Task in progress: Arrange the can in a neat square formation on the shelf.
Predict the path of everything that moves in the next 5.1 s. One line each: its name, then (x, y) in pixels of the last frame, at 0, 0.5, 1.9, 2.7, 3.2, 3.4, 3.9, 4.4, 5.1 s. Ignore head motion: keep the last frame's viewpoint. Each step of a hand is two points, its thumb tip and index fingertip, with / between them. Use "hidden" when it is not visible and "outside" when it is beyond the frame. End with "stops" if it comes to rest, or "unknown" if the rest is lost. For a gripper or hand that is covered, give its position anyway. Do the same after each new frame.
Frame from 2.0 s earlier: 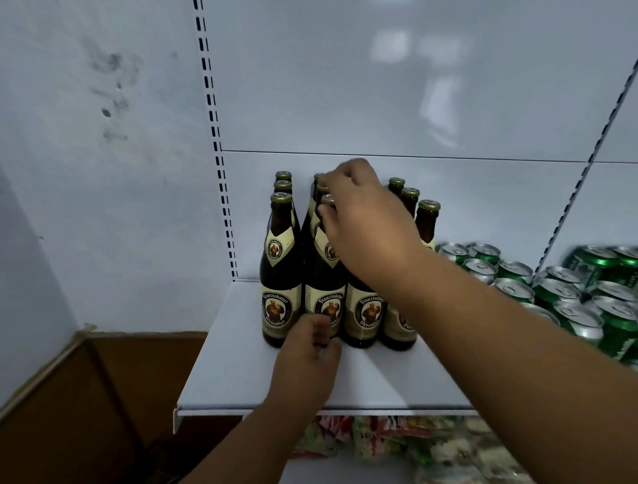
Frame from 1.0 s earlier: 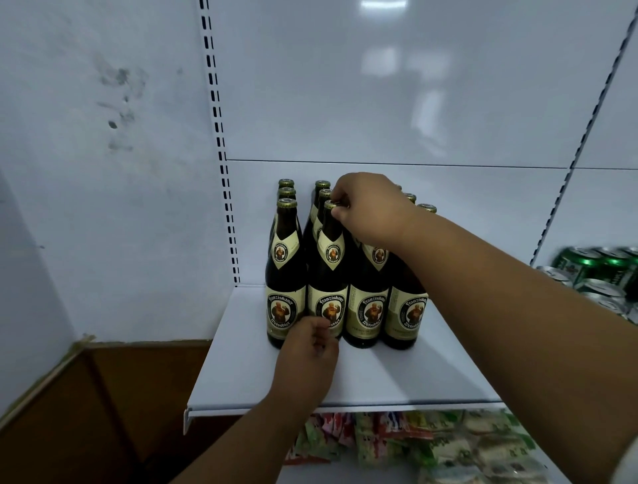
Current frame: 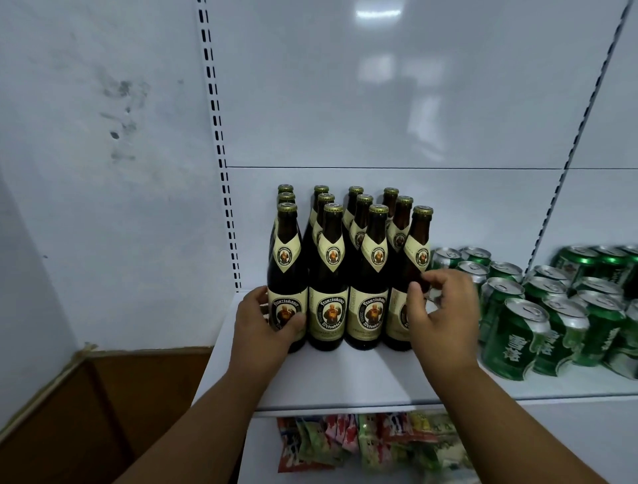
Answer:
brown beer bottle with cream label: (409, 282) (411, 283) (411, 282) (419, 280) (426, 281) (424, 283) (414, 286) stops
left hand: (299, 313)/(271, 286) (258, 276)/(265, 267) (280, 257)/(306, 263) (303, 315)/(287, 293) (303, 315)/(287, 292) (310, 326)/(297, 299) (307, 329)/(293, 306) (304, 327)/(290, 305) (304, 329)/(284, 304)
right hand: (415, 284)/(421, 274) (451, 264)/(415, 265) (407, 250)/(382, 257) (404, 298)/(418, 275) (402, 294)/(414, 279) (399, 300)/(416, 280) (394, 313)/(412, 297) stops

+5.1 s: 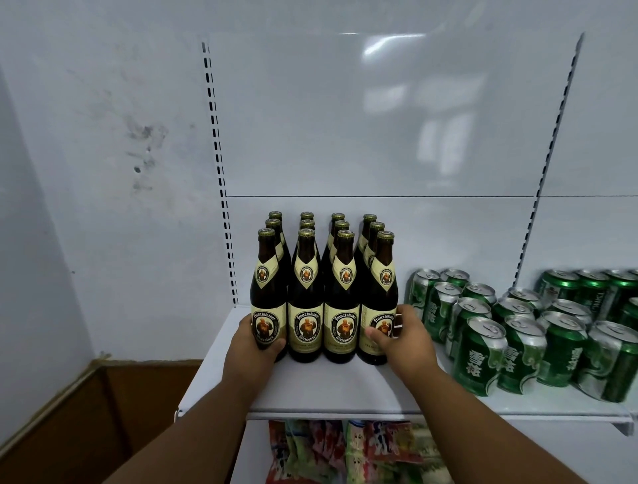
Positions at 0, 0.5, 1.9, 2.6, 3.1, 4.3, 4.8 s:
brown beer bottle with cream label: (379, 302) (378, 303) (378, 302) (379, 285) stops
green Snow beer can: (421, 289) (421, 289) (421, 289) (421, 289) (421, 289) (440, 274) (462, 268)
left hand: (284, 341)/(268, 317) (283, 340)/(269, 316) (276, 287)/(255, 266) (390, 334)/(387, 314) (476, 333)/(474, 320) (442, 277)/(417, 269) (447, 268)/(431, 269)
right hand: (368, 329)/(385, 315) (367, 329)/(383, 312) (377, 272)/(393, 262) (444, 298)/(450, 286) (497, 310)/(496, 303) (446, 277)/(464, 273) (465, 258)/(485, 261)

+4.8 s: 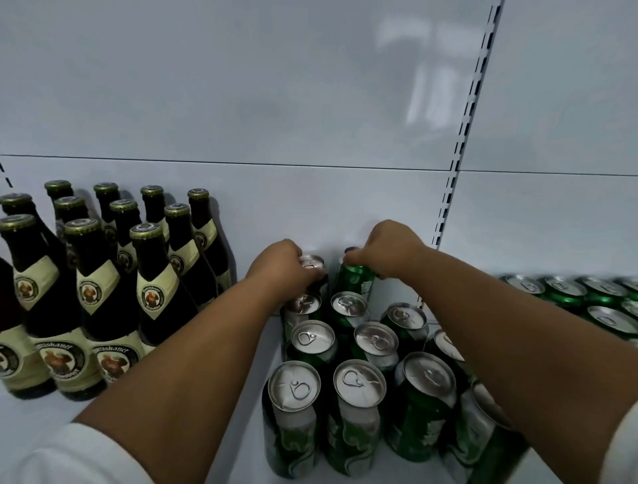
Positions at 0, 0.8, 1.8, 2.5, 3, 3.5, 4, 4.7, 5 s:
green Snow beer can: (312, 277) (307, 282) (300, 301) (300, 301) hidden hidden hidden (314, 305) (311, 295)
green Snow beer can: (356, 275) (341, 283) stops
green Snow beer can: (301, 312) (301, 312) (300, 312) (338, 300) (335, 311) stops
green Snow beer can: (348, 313) (348, 313) (369, 312) (384, 298) (385, 301) (385, 301) (385, 304) (382, 299) (379, 299)
green Snow beer can: (405, 325) (405, 325) (405, 325) (405, 325) (423, 323) (433, 306) (422, 303) (417, 307) (414, 324)
left hand: (322, 268)/(302, 269) (322, 282)/(305, 280) (315, 305)/(316, 286) (352, 277)/(350, 258) (349, 307)/(349, 290) (391, 285)/(388, 266) (392, 299)/(404, 278) (329, 280)/(327, 270) (305, 294)/(305, 270)
right hand: (345, 256)/(372, 263) (335, 284)/(356, 283) (347, 299)/(378, 291) (372, 277)/(393, 271) (400, 310)/(429, 304) (423, 279)/(438, 280) (423, 285)/(425, 278) (420, 298)/(421, 281) (383, 294)/(388, 271)

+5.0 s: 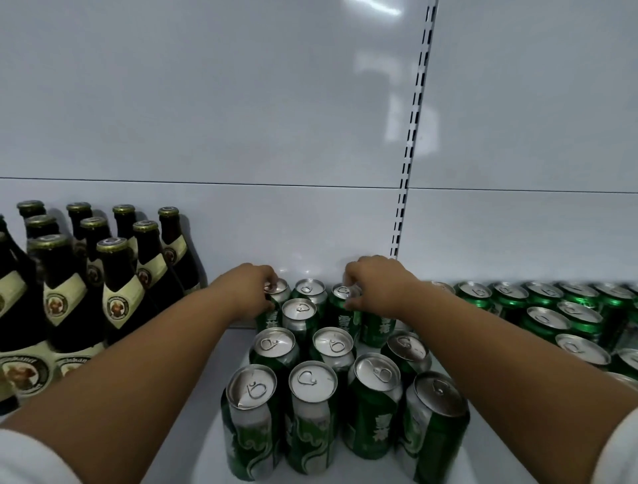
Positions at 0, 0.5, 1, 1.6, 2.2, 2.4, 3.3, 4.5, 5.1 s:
green Snow beer can: (310, 293) (308, 292) (301, 292) (277, 305) stops
green Snow beer can: (299, 318) (299, 318) (299, 318) (263, 314) (248, 325) (244, 331) (236, 333) (232, 332) (199, 340)
green Snow beer can: (344, 307) (307, 311) stops
green Snow beer can: (274, 351) (274, 351) (274, 351) (274, 351) (274, 351) (274, 351) (288, 346) (308, 333) hidden
left hand: (273, 304)/(273, 282) (272, 300)/(274, 278) (258, 299)/(261, 285) (259, 340)/(257, 307) (264, 358)/(254, 319) (268, 366)/(255, 327) (257, 349)/(256, 305) (264, 347)/(261, 303) (230, 380)/(235, 374)
right hand: (345, 302)/(349, 281) (320, 299)/(323, 281) (289, 290)/(305, 284) (250, 286)/(275, 285) (252, 302)/(272, 293) (259, 310)/(259, 296) (264, 335)/(285, 324) (293, 330)/(313, 303) (215, 406)/(239, 363)

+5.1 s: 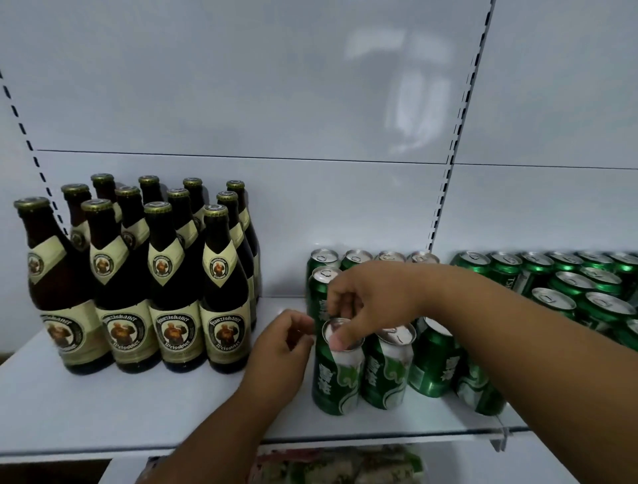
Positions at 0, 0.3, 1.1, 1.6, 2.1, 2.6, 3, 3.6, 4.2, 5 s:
green Snow beer can: (338, 369) (337, 366) (327, 327) (335, 324) (331, 338) (320, 302) stops
green Snow beer can: (388, 367) (388, 367) (383, 364) (368, 345) (367, 338) (368, 345) stops
green Snow beer can: (398, 305) (398, 305) (398, 305) (398, 305) (398, 305) (399, 325) (415, 303) (406, 301) (407, 282) (407, 282)
green Snow beer can: (434, 359) (434, 359) (434, 359) (434, 359) (434, 359) (434, 359) (434, 359) (434, 359) (436, 355) (408, 331)
left hand: (307, 336)/(315, 329) (324, 365)/(328, 341) (335, 345)/(313, 311) (341, 331)/(338, 300) (355, 321)/(353, 283) (377, 321)/(362, 276) (381, 324)/(367, 288) (402, 310)/(382, 276) (422, 322)/(415, 287) (416, 310)/(413, 288)
right hand: (328, 346)/(331, 316) (332, 350)/(336, 324) (377, 357)/(355, 314) (371, 331)/(351, 302) (377, 330)/(364, 298) (390, 305)/(393, 276) (401, 289)/(408, 277) (411, 293)/(401, 270) (451, 351)/(434, 314) (439, 283)/(441, 269)

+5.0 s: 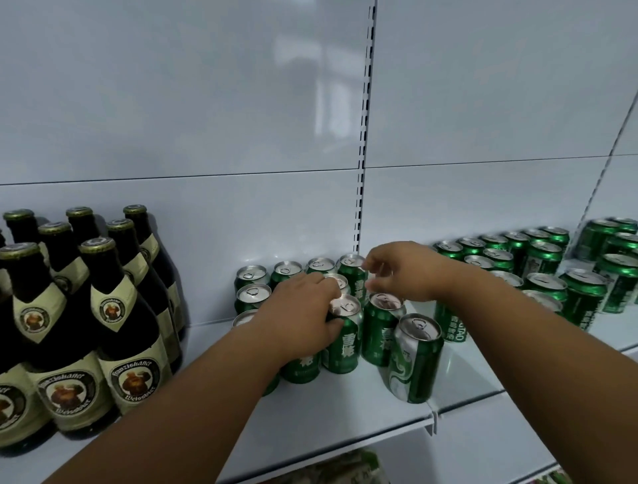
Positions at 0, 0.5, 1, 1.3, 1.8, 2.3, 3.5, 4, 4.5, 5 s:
green Snow beer can: (246, 321) (246, 321) (246, 321) (246, 321) (246, 321) (246, 321) (251, 355) (252, 355) stops
green Snow beer can: (382, 328) (385, 314) (375, 307) (372, 304) (366, 282) stops
green Snow beer can: (415, 358) (415, 358) (415, 358) (415, 358) (409, 356) (380, 331) (377, 327) stops
left hand: (342, 315)/(339, 293) (378, 295)/(374, 276) (371, 299)/(378, 273) (358, 284)/(382, 272) (430, 350)/(431, 313) (375, 317)/(401, 290) (214, 299)/(233, 292) (233, 298)/(249, 285) (239, 294)/(253, 285) (209, 319)/(221, 306)
right hand: (361, 284)/(363, 270) (389, 308)/(380, 285) (410, 292)/(399, 289) (411, 303)/(397, 305) (422, 377)/(414, 332) (389, 344)/(398, 316) (402, 261)/(371, 272) (383, 270)/(353, 281) (380, 270)/(351, 279) (402, 277)/(368, 280)

